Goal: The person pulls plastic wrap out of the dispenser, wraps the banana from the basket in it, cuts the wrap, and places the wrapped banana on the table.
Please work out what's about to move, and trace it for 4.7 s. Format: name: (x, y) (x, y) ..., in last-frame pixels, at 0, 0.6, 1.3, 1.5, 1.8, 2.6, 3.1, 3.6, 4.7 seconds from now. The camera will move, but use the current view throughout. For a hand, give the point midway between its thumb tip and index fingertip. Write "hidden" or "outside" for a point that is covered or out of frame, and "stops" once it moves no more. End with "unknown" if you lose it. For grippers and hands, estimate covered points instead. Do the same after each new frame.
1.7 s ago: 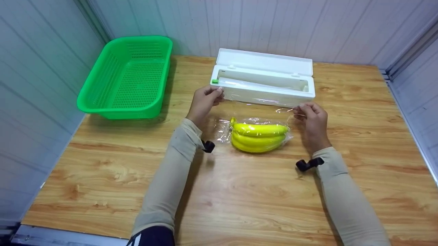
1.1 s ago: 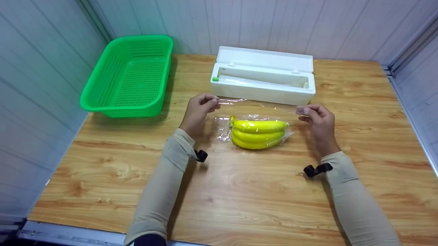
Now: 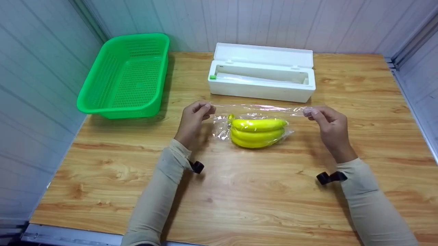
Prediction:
left hand: (209, 104) (206, 109) (231, 121) (254, 129) (262, 125) (267, 121) stops
right hand: (308, 109) (305, 121) (286, 126) (285, 123) (286, 117) (292, 112) (293, 96) (296, 91) (267, 143)

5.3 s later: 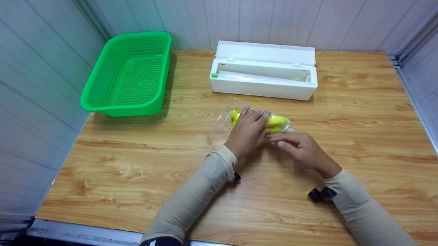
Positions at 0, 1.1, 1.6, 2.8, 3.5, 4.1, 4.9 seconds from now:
left hand: (267, 123) (252, 109) (245, 98) (239, 122) (244, 123) (243, 124) (243, 128)
right hand: (272, 141) (265, 127) (264, 127) (267, 127) (267, 126) (280, 123) (255, 116)

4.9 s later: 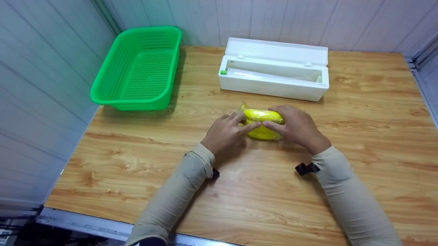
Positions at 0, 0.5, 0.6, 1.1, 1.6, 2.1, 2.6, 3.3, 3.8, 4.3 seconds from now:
left hand: (250, 127) (238, 100) (240, 102) (243, 100) (239, 105) (240, 105) (242, 101) (240, 113) (244, 118) (241, 115)

